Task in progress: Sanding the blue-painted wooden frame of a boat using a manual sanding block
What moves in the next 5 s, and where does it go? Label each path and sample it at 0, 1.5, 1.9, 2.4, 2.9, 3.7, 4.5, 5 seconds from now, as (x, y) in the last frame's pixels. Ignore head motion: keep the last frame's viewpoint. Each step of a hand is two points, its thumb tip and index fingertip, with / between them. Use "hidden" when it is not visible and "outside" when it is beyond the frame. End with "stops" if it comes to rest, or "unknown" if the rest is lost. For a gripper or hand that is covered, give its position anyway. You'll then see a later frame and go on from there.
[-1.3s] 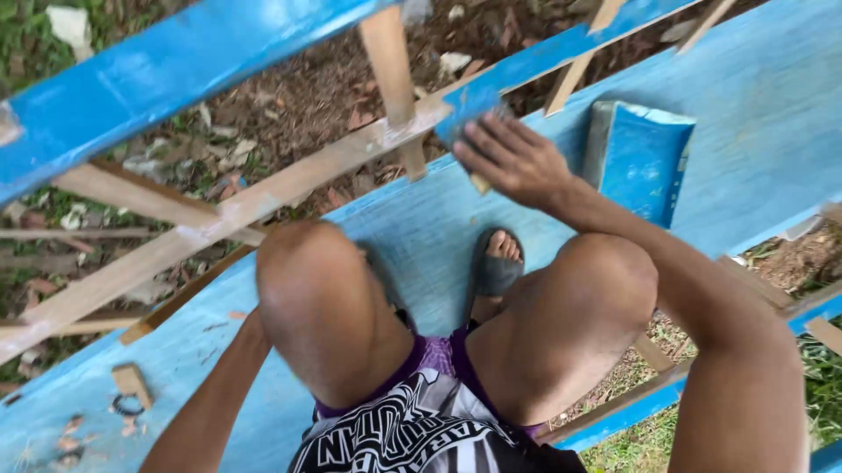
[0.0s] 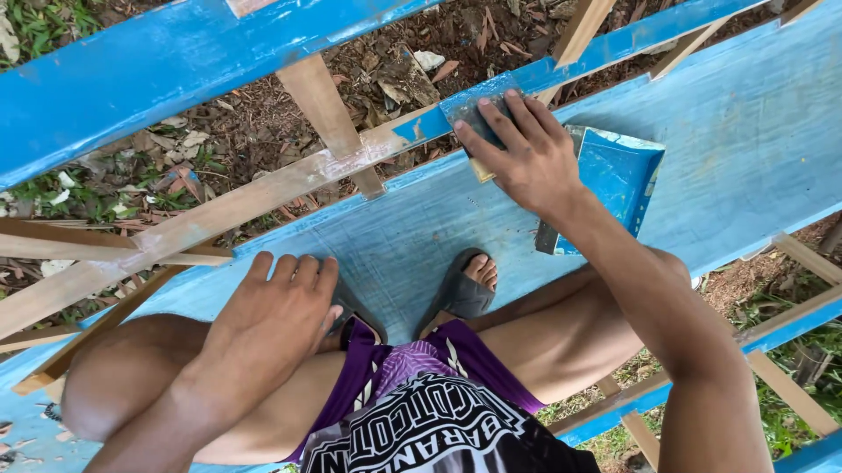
metal scraper with wooden handle: (484, 124) (490, 128) (488, 129) (484, 125) (484, 141) (521, 143) (515, 123) (491, 154)
left hand: (334, 313)/(327, 263) (356, 312)/(360, 258) (346, 293)/(361, 258) (349, 295)/(364, 256) (345, 291)/(362, 258) (349, 306)/(368, 268) (371, 318)/(377, 266) (351, 317)/(368, 280)
right hand: (469, 142)/(459, 126) (492, 146)/(483, 133) (516, 155)/(481, 128) (500, 146)/(477, 125) (507, 176)/(474, 146) (520, 165)/(516, 143) (539, 161)/(510, 127) (508, 180)/(484, 155)

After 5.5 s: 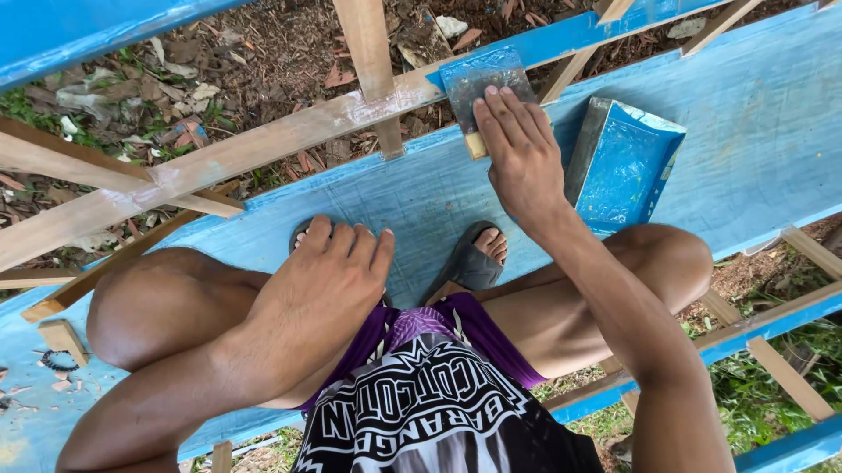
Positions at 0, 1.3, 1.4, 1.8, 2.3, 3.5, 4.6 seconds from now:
metal scraper with wooden handle: (487, 100) (469, 132) (521, 122) (667, 159) (658, 167) (647, 186) (409, 140)
left hand: (364, 266)/(382, 230) (385, 268)/(397, 233) (377, 272)/(398, 233) (378, 302)/(391, 247) (363, 293)/(374, 237) (379, 303)/(390, 243) (386, 308)/(397, 261)
right hand: (511, 141)/(478, 105) (491, 165)/(456, 136) (560, 146)/(521, 117) (666, 177)/(671, 180) (672, 188)/(655, 164) (662, 191)/(666, 190) (423, 162)/(401, 146)

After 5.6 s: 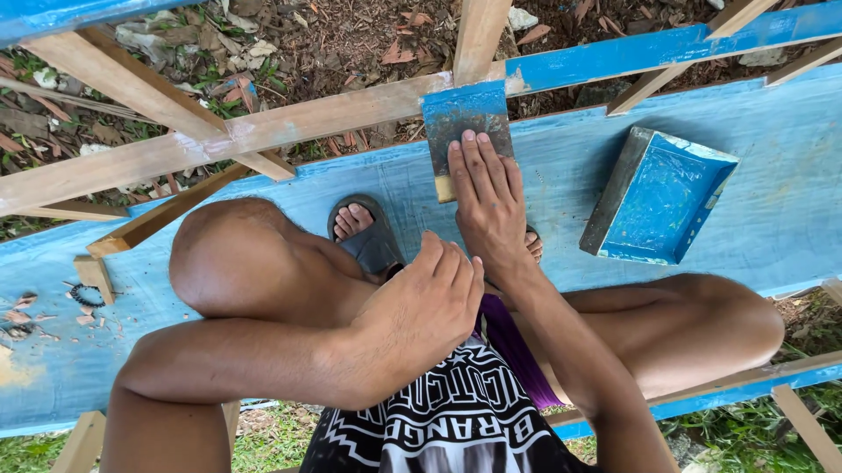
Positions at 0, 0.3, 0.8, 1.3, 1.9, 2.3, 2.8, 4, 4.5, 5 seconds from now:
metal scraper with wooden handle: (467, 137) (504, 149) (538, 118) (543, 109) (538, 130) (533, 114) (747, 195) (662, 201) (628, 213) (628, 209)
square tray of blue paste: (660, 197) (660, 197) (660, 197) (660, 197) (660, 197) (660, 197) (660, 197) (631, 204) (620, 215) (617, 210)
left hand: (460, 297)/(475, 255) (463, 296)/(477, 256) (463, 290)/(483, 251) (464, 286)/(486, 249) (464, 284)/(482, 245) (470, 290)/(497, 253) (457, 305)/(486, 258) (389, 341)/(386, 284) (317, 308)/(320, 256) (325, 285)/(333, 238)
right hand: (467, 170)/(453, 145) (502, 176)/(494, 152) (554, 140)/(528, 127) (544, 131)/(530, 112) (545, 153)/(522, 135) (527, 141)/(525, 116) (743, 215)/(754, 213) (665, 216)/(661, 204) (622, 224)/(624, 213) (642, 218)/(634, 196)

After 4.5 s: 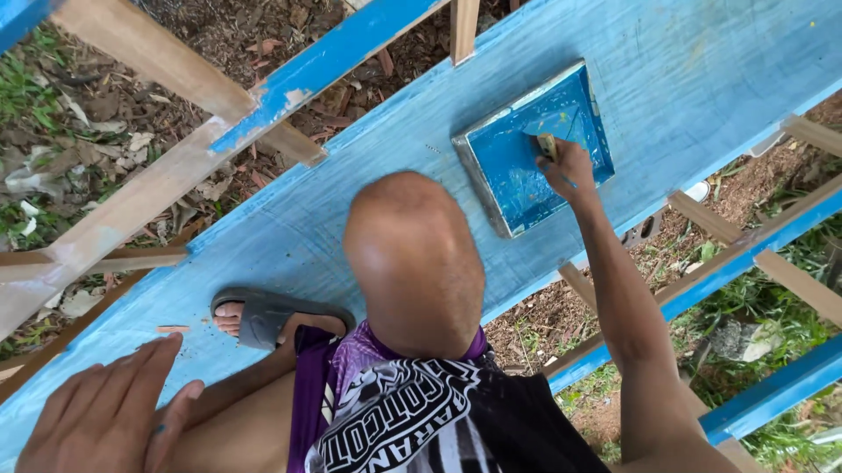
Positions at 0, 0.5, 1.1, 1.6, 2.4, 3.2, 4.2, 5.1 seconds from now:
metal scraper with wooden handle: (541, 143) (502, 153) (172, 186) (168, 191) (194, 186) (195, 208) (219, 187) (300, 131)
left hand: (191, 389)/(177, 339) (175, 370)/(162, 324) (135, 410)/(99, 371) (100, 404)/(73, 367) (112, 397)/(82, 357) (118, 406)/(90, 364) (116, 390)/(90, 351) (124, 386)/(99, 345)
right hand: (538, 157)/(539, 145) (515, 157)/(503, 137) (224, 180)/(161, 185) (192, 205)/(167, 200) (237, 213)/(191, 201) (242, 227)/(191, 217) (259, 206)/(206, 195) (351, 162)/(287, 128)

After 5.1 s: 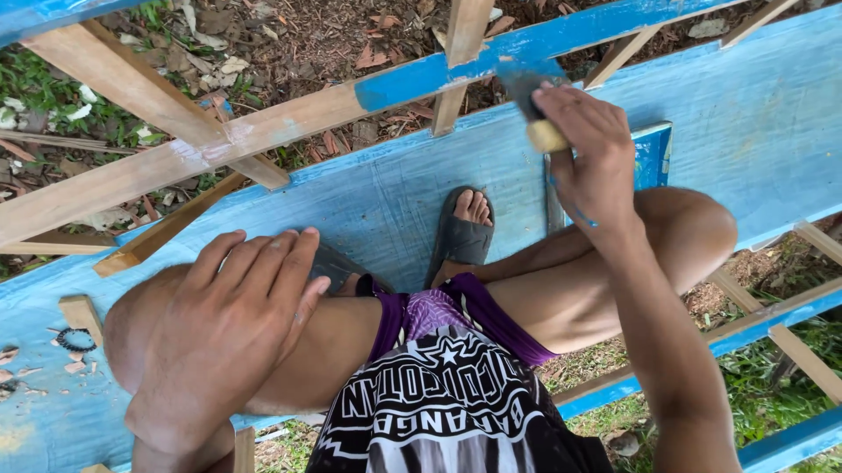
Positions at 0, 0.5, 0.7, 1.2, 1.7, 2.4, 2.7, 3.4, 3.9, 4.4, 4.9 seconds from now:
metal scraper with wooden handle: (535, 100) (560, 88) (563, 90) (536, 79) (522, 87) (531, 89) (521, 88) (533, 93) (527, 97) (528, 98) (525, 85)
left hand: (322, 282)/(311, 235) (328, 275)/(315, 229) (326, 277)/(312, 230) (306, 296)/(295, 251) (278, 300)/(267, 248) (267, 297)/(259, 241) (269, 296)/(261, 240) (271, 298)/(263, 243) (243, 299)/(223, 240) (236, 305)/(222, 242) (233, 299)/(220, 238)
right hand: (559, 141)/(538, 92) (561, 100)/(563, 63) (566, 114)/(559, 81) (549, 103)/(529, 83) (524, 110)/(503, 93) (541, 109)/(512, 93) (528, 115)/(501, 97) (544, 112)/(513, 98) (536, 117)/(509, 101) (538, 119)/(512, 106) (532, 104)/(508, 91)

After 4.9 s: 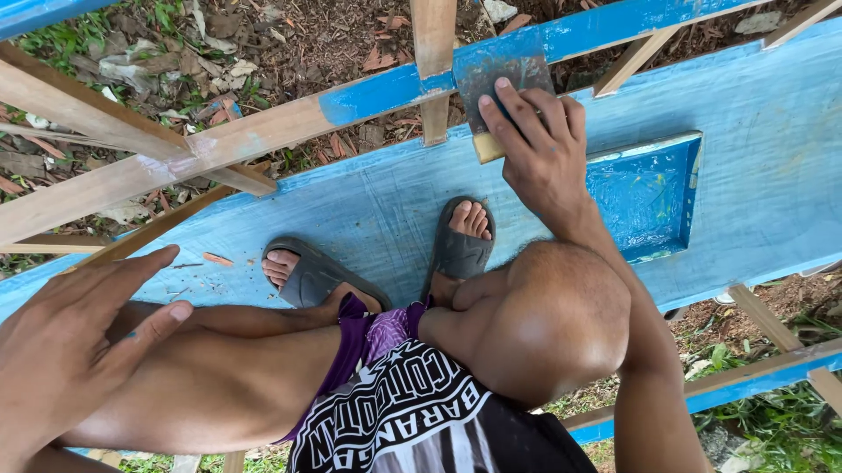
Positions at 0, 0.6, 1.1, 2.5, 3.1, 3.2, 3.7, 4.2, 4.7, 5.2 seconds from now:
metal scraper with wooden handle: (504, 95) (514, 129) (556, 73) (506, 91) (550, 118) (565, 98) (546, 97) (545, 117) (414, 116) (255, 179)
left hand: (180, 314)/(174, 251) (184, 312)/(177, 250) (185, 317)/(178, 255) (181, 323)/(175, 261) (188, 326)/(180, 265) (188, 321)/(181, 261) (189, 318)/(182, 258) (186, 319)/(178, 259) (206, 384)/(173, 332) (117, 387)/(93, 354)
right hand: (512, 116)/(485, 102) (531, 148)/(499, 133) (560, 101)/(540, 70) (510, 109)/(487, 92) (548, 134)/(538, 116) (567, 118)/(549, 98) (559, 118)/(535, 99) (573, 149)/(538, 119) (418, 131)/(411, 104) (315, 202)/(222, 199)

